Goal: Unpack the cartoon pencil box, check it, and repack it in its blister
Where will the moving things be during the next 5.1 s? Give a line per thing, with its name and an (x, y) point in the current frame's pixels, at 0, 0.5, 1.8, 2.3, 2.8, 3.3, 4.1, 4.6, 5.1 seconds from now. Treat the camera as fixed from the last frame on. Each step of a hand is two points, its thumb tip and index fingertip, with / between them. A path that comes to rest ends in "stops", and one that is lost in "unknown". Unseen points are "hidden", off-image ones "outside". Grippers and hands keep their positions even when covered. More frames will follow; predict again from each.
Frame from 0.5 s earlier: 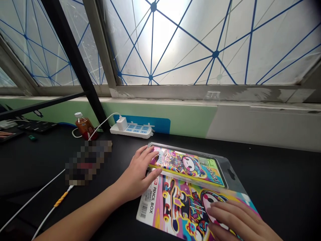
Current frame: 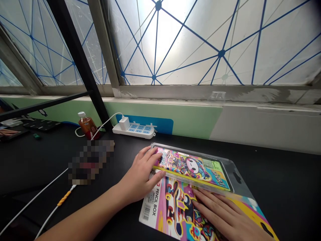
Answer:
cartoon pencil box with green interior: (191, 167) (187, 166) (166, 177) (167, 175) (171, 176) (180, 183) hidden hidden hidden
clear plastic blister shell: (197, 170) (193, 168) (171, 180) (172, 179) (175, 180) (182, 185) hidden hidden hidden
printed PENCIL BOX backing card: (203, 211) hidden (269, 216) (275, 209) (258, 207) (245, 211) (222, 203) (219, 203) (221, 212)
left hand: (163, 171)/(162, 154) (169, 173)/(169, 157) (169, 183)/(174, 172) (165, 178)/(174, 172) (172, 200)/(180, 172) (161, 159)/(156, 134) (166, 161)/(163, 148) (169, 164)/(168, 161) (166, 164)/(166, 161)

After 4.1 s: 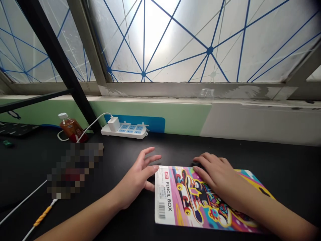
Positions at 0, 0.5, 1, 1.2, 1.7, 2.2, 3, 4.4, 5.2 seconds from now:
cartoon pencil box with green interior: hidden hidden hidden hidden hidden (187, 169) (192, 179) (193, 186) hidden
clear plastic blister shell: hidden hidden hidden hidden hidden (188, 170) (192, 181) (195, 187) (148, 177)
printed PENCIL BOX backing card: (213, 197) (211, 199) (213, 206) (213, 206) (205, 194) (187, 175) (191, 200) (191, 171) (193, 171)
left hand: (158, 163)/(155, 149) (162, 165)/(160, 162) (159, 165)/(159, 161) (157, 165)/(157, 160) (159, 164)/(156, 166) (143, 148)/(145, 142) (162, 197)/(166, 160) (159, 180)/(162, 172) (159, 192)/(162, 153)
right hand: (194, 167)/(192, 166) (218, 166)/(217, 162) (222, 171)/(222, 180) (222, 172)/(224, 180) (234, 173)/(235, 171) (235, 190)/(238, 191) (216, 195)/(211, 162) (233, 184)/(223, 175) (222, 194)/(206, 174)

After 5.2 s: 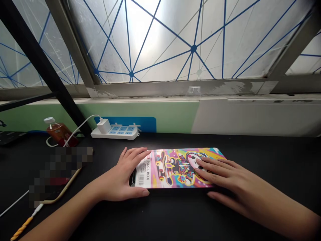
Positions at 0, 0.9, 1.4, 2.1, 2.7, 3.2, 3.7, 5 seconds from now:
cartoon pencil box with green interior: hidden (161, 167) (161, 163) (154, 161) (159, 161) (161, 157) (171, 154) (175, 158)
clear plastic blister shell: (134, 177) (164, 167) (165, 163) (158, 161) (164, 162) (166, 157) (176, 155) (180, 159)
printed PENCIL BOX backing card: (182, 168) (217, 169) (221, 167) (223, 166) (246, 167) (244, 166) (201, 214) (193, 200)
left hand: (147, 192)/(151, 152) (143, 185)/(148, 156) (148, 179)/(150, 154) (153, 183)/(157, 159) (146, 168)/(147, 153) (147, 171)/(146, 148) (139, 156)/(139, 142) (140, 160)/(145, 146)
right hand: (209, 189)/(193, 170) (214, 183)/(207, 169) (197, 189)/(183, 170) (204, 173)/(180, 165) (217, 171)/(195, 167) (226, 175)/(200, 163) outside/(136, 227) (152, 228)/(137, 201)

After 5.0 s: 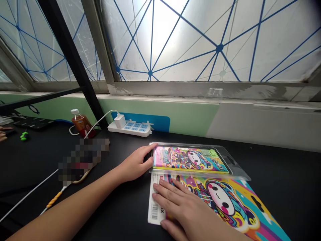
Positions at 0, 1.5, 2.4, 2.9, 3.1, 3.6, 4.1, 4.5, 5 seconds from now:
cartoon pencil box with green interior: (190, 159) (184, 159) (204, 201) (203, 213) (203, 210) (207, 209) (204, 202) (211, 212) (201, 209)
clear plastic blister shell: (196, 161) (188, 159) (191, 159) stops
printed PENCIL BOX backing card: (211, 204) (200, 178) stops
left hand: (154, 157)/(158, 144) (161, 164)/(158, 144) (152, 199)/(165, 200) (152, 218)/(161, 179) (152, 218)/(160, 179) (155, 224)/(152, 163) (154, 202)/(161, 185) outside/(166, 179) (161, 233)/(169, 178)
right hand: (164, 223)/(149, 196) (204, 169)/(201, 151) (259, 228)/(240, 210) outside/(228, 217) outside/(228, 216) (262, 195)/(244, 194) (244, 225)/(234, 194) (238, 195)/(227, 191) (207, 193)/(204, 188)

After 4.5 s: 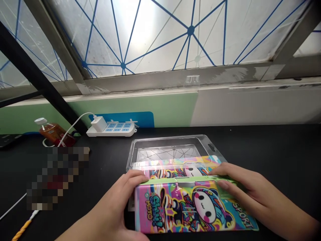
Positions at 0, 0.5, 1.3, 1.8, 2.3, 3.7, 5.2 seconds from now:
cartoon pencil box with green interior: (193, 205) (185, 203) (184, 205) (185, 203) (186, 203) (169, 152) (150, 148)
clear plastic blister shell: (174, 153) (174, 153) (174, 153) (174, 153) (174, 153) (171, 152) (155, 147)
printed PENCIL BOX backing card: (178, 171) (178, 171) (178, 171) (178, 171) (178, 171) (178, 171) (187, 205)
left hand: outside/(148, 180) (149, 235)/(152, 178) (149, 233)/(150, 177) outside/(149, 177) (125, 231)/(147, 178) (142, 161)/(143, 142) (141, 165)/(141, 144)
right hand: (217, 181)/(209, 179) (189, 186)/(187, 180) (205, 240)/(195, 228) unknown

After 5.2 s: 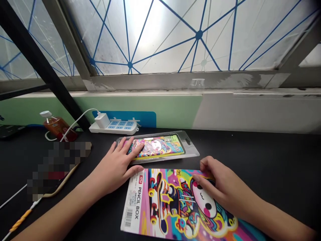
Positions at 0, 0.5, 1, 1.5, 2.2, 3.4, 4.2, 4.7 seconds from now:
cartoon pencil box with green interior: (152, 147) (149, 166) (151, 166) (151, 167) (154, 173) (162, 174) hidden hidden
clear plastic blister shell: (157, 147) (152, 169) (155, 168) (156, 169) (158, 175) (165, 176) (136, 169) hidden
printed PENCIL BOX backing card: (188, 204) (230, 187) (240, 181) (238, 177) (249, 183) (232, 181) (193, 172) (186, 173)
left hand: (142, 164)/(143, 143) (142, 164)/(140, 166) (143, 165)/(142, 159) (143, 165)/(144, 156) (147, 173)/(154, 159) (140, 152)/(145, 145) (122, 135)/(130, 136) (141, 150)/(138, 139)
right hand: (195, 173)/(203, 176) (218, 161)/(236, 171) (224, 158)/(246, 165) (224, 152)/(240, 160) (205, 157)/(214, 164) (193, 153)/(203, 162) (161, 149)/(161, 147) (158, 151)/(161, 141)

